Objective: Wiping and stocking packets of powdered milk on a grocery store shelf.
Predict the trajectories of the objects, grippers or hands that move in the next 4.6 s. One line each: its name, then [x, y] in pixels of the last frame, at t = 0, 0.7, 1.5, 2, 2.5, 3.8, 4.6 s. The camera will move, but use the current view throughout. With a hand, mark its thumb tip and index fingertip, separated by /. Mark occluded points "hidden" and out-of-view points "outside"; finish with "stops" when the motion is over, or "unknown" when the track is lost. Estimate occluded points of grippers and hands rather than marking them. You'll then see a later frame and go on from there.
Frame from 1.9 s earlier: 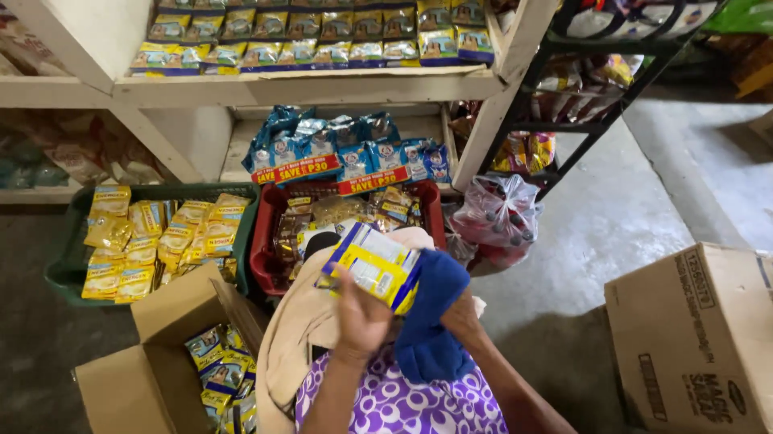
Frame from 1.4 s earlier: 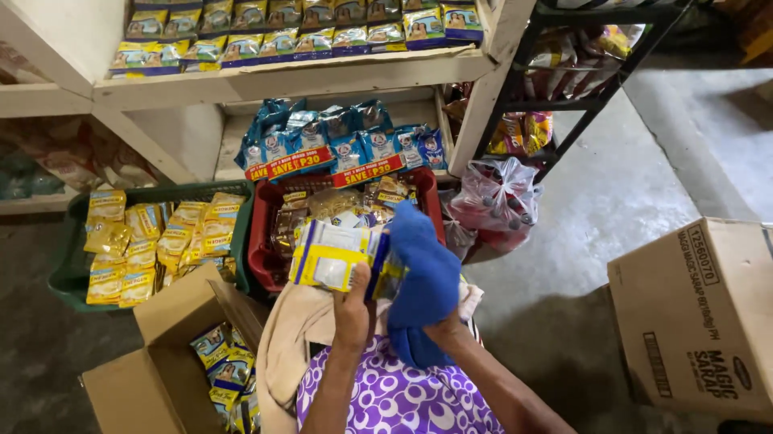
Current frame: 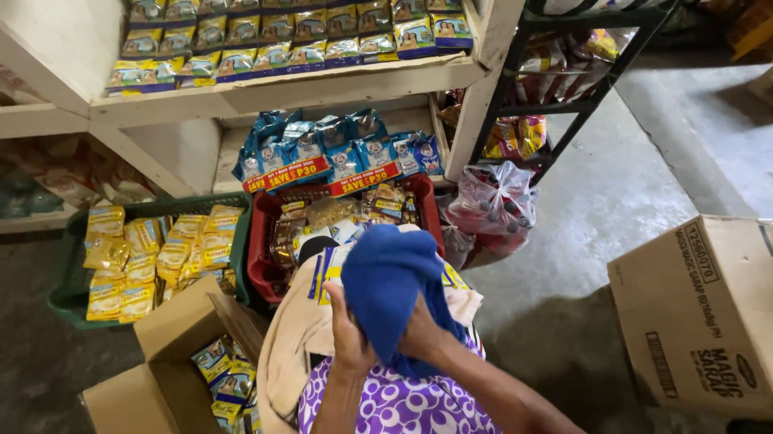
blue cloth: [393, 289] [400, 298] [425, 293] [399, 306] [384, 299] [411, 296] [392, 291]
strip of yellow and blue Birch Tree milk packets: [331, 272] [339, 275] [363, 281] [345, 271] [330, 270] [356, 279] [320, 266]
left hand: [330, 284]/[372, 263] [307, 286]/[344, 254] [386, 284]/[389, 260] [298, 279]/[334, 233] [294, 286]/[337, 244] [358, 305]/[382, 285] [322, 286]/[349, 263]
right hand: [370, 320]/[360, 294] [373, 288]/[372, 254] [408, 267]/[413, 254] [374, 307]/[370, 276] [364, 310]/[363, 268] [394, 272]/[391, 264] [368, 312]/[365, 301]

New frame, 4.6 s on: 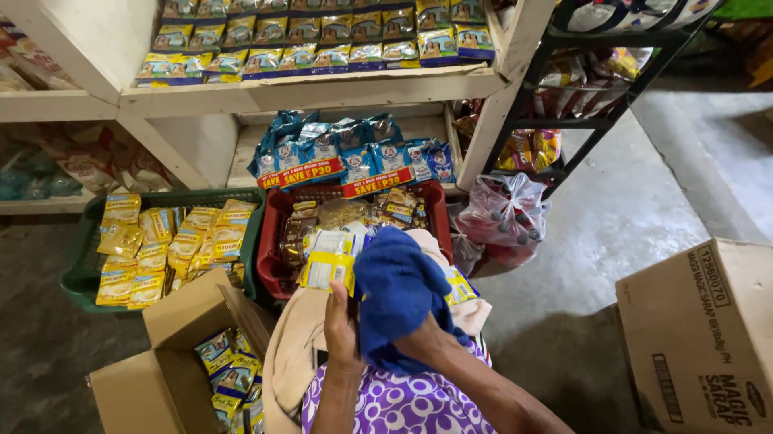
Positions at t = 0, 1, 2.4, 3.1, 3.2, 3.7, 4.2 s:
blue cloth: [399, 292] [413, 299] [383, 284] [400, 302] [401, 302] [400, 296] [402, 290]
strip of yellow and blue Birch Tree milk packets: [330, 263] [360, 280] [344, 281] [333, 278] [331, 270] [332, 261] [340, 273]
left hand: [331, 282]/[357, 262] [358, 298]/[370, 285] [312, 296]/[354, 268] [266, 285]/[321, 235] [268, 281]/[317, 233] [311, 271]/[351, 246] [349, 294]/[390, 277]
right hand: [374, 312]/[371, 300] [400, 273]/[391, 258] [364, 298]/[355, 273] [377, 283]/[374, 269] [385, 275]/[382, 264] [377, 296]/[370, 275] [377, 285]/[378, 254]

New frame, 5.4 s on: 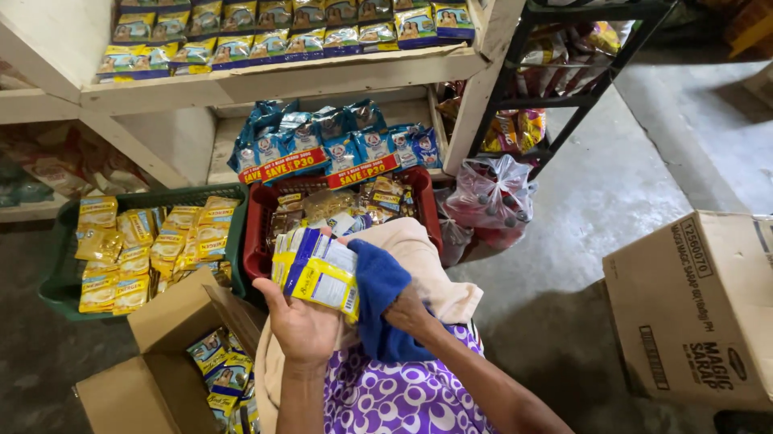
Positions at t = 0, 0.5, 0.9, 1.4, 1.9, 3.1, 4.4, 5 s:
blue cloth: [382, 299] [398, 287] [396, 288] [394, 281] [413, 300] [397, 291] stops
strip of yellow and blue Birch Tree milk packets: [318, 272] [326, 267] [329, 271] [324, 256] [346, 264] [172, 234] [347, 147] [333, 136]
left hand: [257, 282]/[307, 233] [354, 280]/[359, 260] [345, 282]/[354, 257] [335, 266]/[351, 241] [351, 269]/[360, 244] [4, 200]/[73, 167] [346, 190]/[310, 151] [285, 105]/[282, 82]
right hand: [367, 272]/[363, 254] [385, 283]/[378, 260] [374, 295]/[370, 270] [371, 306]/[368, 276] [419, 252]/[415, 246] [352, 272]/[349, 257] [384, 91]/[367, 93] [387, 145]/[380, 148]

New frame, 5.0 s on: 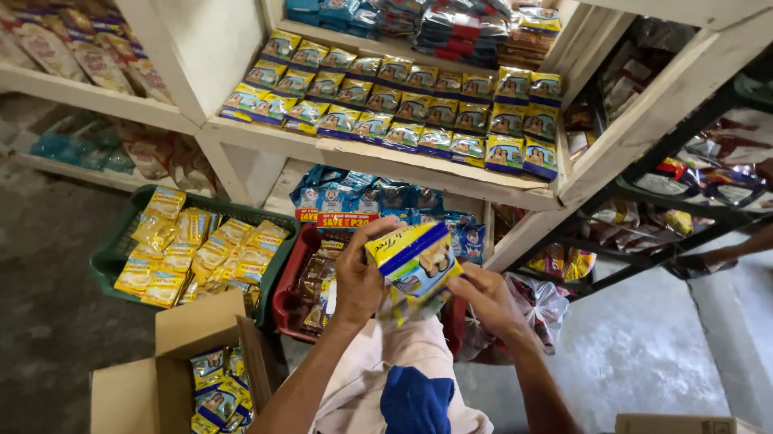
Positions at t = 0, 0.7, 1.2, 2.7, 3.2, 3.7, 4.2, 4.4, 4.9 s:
strip of yellow and blue Birch Tree milk packets: [414, 268] [428, 242] [433, 235] [474, 249] [439, 285] [388, 277] [443, 277] [445, 274] [445, 301]
left hand: [388, 244]/[393, 223] [402, 227]/[416, 205] [419, 231]/[420, 197] [406, 289]/[416, 304] [378, 288]/[411, 281] [362, 270]/[368, 258] [431, 295]/[430, 290] [430, 292]/[426, 290] [437, 294]/[432, 299]
right hand: [457, 282]/[448, 278] [454, 224]/[451, 222] [468, 206]/[462, 202] [499, 247]/[493, 241] [490, 285]/[472, 270] [451, 340]/[434, 337] [450, 324]/[478, 286] [447, 329]/[491, 291] [430, 350]/[461, 289]

